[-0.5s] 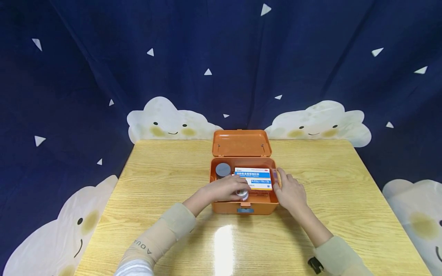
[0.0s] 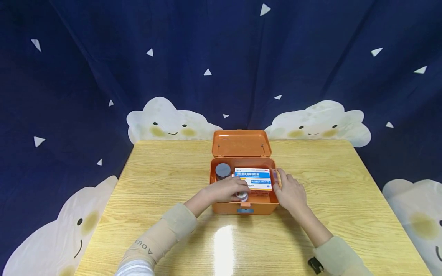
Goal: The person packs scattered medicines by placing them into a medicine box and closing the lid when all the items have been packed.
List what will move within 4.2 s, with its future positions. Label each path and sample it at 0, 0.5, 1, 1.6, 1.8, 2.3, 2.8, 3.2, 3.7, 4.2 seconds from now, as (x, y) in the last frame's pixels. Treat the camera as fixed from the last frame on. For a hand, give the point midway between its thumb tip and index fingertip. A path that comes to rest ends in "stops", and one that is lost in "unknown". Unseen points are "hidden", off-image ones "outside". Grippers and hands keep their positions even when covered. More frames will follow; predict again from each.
left hand: (248, 198) (248, 199) (247, 196) (241, 164) (231, 153) (216, 142) (216, 140) (218, 142) stops

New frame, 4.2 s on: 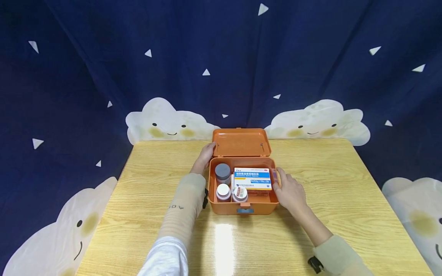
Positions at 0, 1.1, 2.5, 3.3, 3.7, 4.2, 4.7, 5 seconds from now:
orange hinged medicine box lid: (241, 143) (241, 134) (244, 135) (246, 146) (246, 154) (247, 158) (246, 160) (246, 163)
left hand: (218, 143) (215, 131) (216, 118) (218, 143) (219, 150) (219, 157) (219, 160) (220, 163)
right hand: (278, 175) (278, 175) (278, 174) (278, 175) (276, 174) (288, 161) (283, 155) (279, 159)

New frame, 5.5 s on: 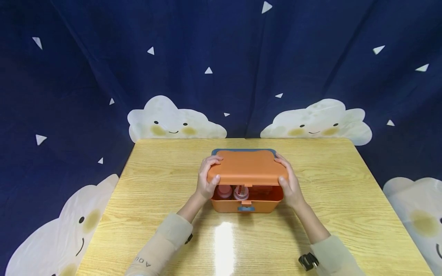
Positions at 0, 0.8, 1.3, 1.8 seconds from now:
orange hinged medicine box lid: (247, 166) (247, 173) (246, 176) hidden
left hand: (222, 169) (223, 180) (224, 184) unknown
right hand: (279, 167) (278, 178) (278, 183) unknown

